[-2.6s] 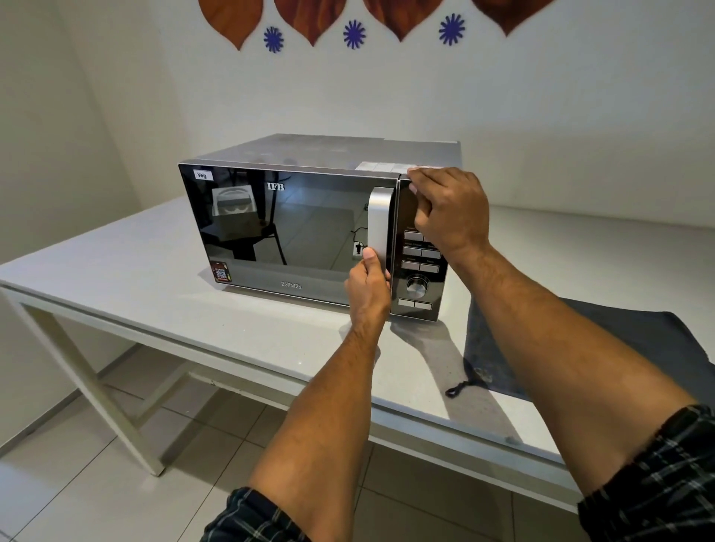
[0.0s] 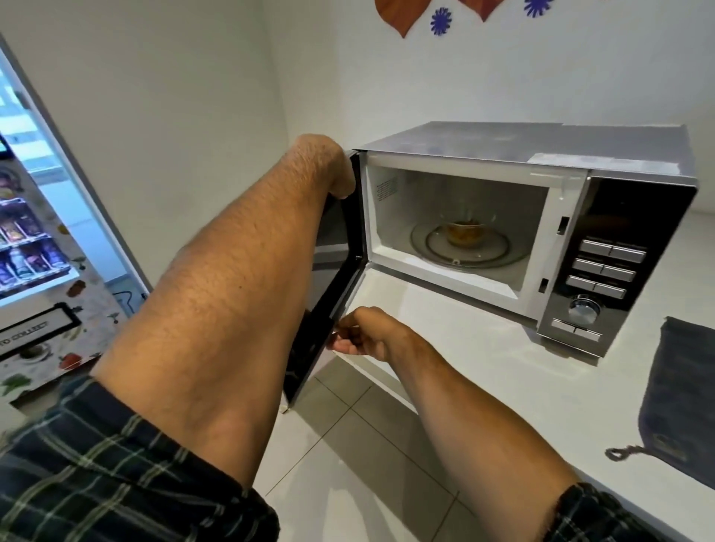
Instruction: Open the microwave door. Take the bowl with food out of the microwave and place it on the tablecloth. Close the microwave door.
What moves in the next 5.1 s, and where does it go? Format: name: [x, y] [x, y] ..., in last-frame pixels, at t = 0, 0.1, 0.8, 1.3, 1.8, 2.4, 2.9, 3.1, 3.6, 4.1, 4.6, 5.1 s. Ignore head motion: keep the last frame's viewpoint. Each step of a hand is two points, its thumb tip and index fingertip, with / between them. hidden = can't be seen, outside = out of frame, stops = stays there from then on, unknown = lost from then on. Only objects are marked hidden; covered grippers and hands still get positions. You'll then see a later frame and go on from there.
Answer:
black glass microwave door: [324, 274] [318, 268] [284, 253] [275, 257] stops
glass bowl with orange food: [466, 228] [466, 228] [466, 228] [466, 228] [466, 228] [460, 224] [454, 280] [492, 304] [692, 385] outside outside outside
right hand: [343, 328]/[334, 331] [335, 324]/[327, 324] [295, 309]/[290, 308] [451, 232]/[448, 237] [506, 211]/[490, 223] [480, 209]/[467, 221] [484, 260]/[482, 265] [538, 281]/[520, 287] outside outside outside outside

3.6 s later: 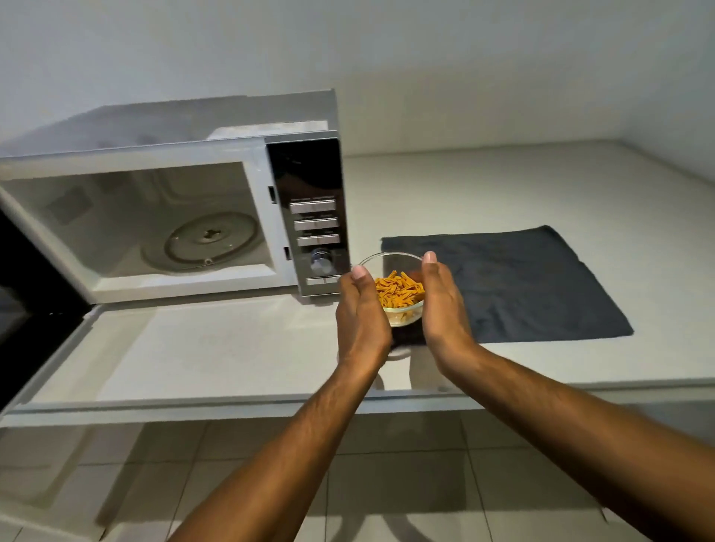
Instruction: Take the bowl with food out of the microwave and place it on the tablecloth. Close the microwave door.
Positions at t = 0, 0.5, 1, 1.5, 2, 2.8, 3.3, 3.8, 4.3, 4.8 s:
black glass microwave door: [28, 307] [28, 307] [28, 307] [28, 307] [28, 307] [28, 307] outside outside [109, 291] [132, 253]
glass bowl with orange food: [394, 289] [502, 260] stops
left hand: [361, 264]/[376, 271] [474, 233]/[472, 248] [484, 232]/[475, 241] [404, 260]/[402, 250] [226, 270]/[215, 265] outside unknown
right hand: [440, 253]/[416, 265] [535, 230]/[506, 245] [544, 229]/[527, 240] [431, 274]/[434, 271] [257, 327]/[256, 309] [42, 398]/[27, 404] [14, 432]/outside [129, 387]/[125, 395] [222, 170]/[208, 176] [215, 161]/[217, 157]

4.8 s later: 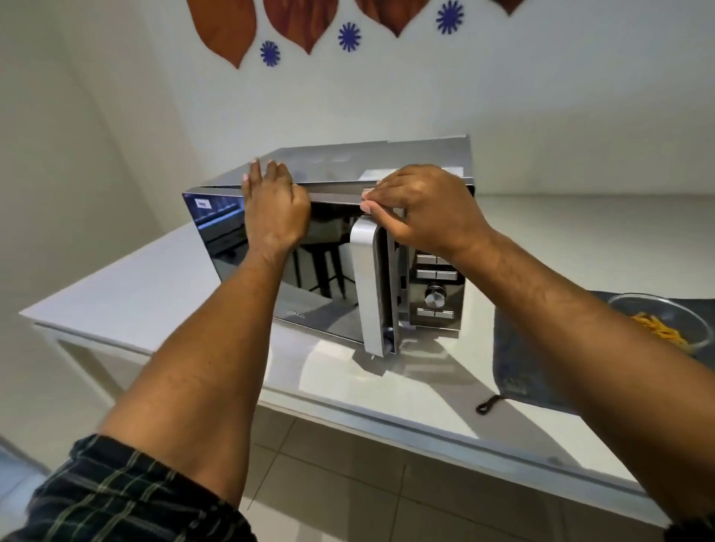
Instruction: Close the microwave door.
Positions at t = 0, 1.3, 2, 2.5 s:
black glass microwave door: [293, 266] [303, 253] stops
left hand: [292, 186]/[278, 168] [318, 178]/[301, 166] [494, 277]/[475, 228] [544, 335]/[520, 284]
right hand: [366, 201]/[366, 197] [394, 187]/[414, 183] [584, 296]/[622, 247] [682, 361]/outside

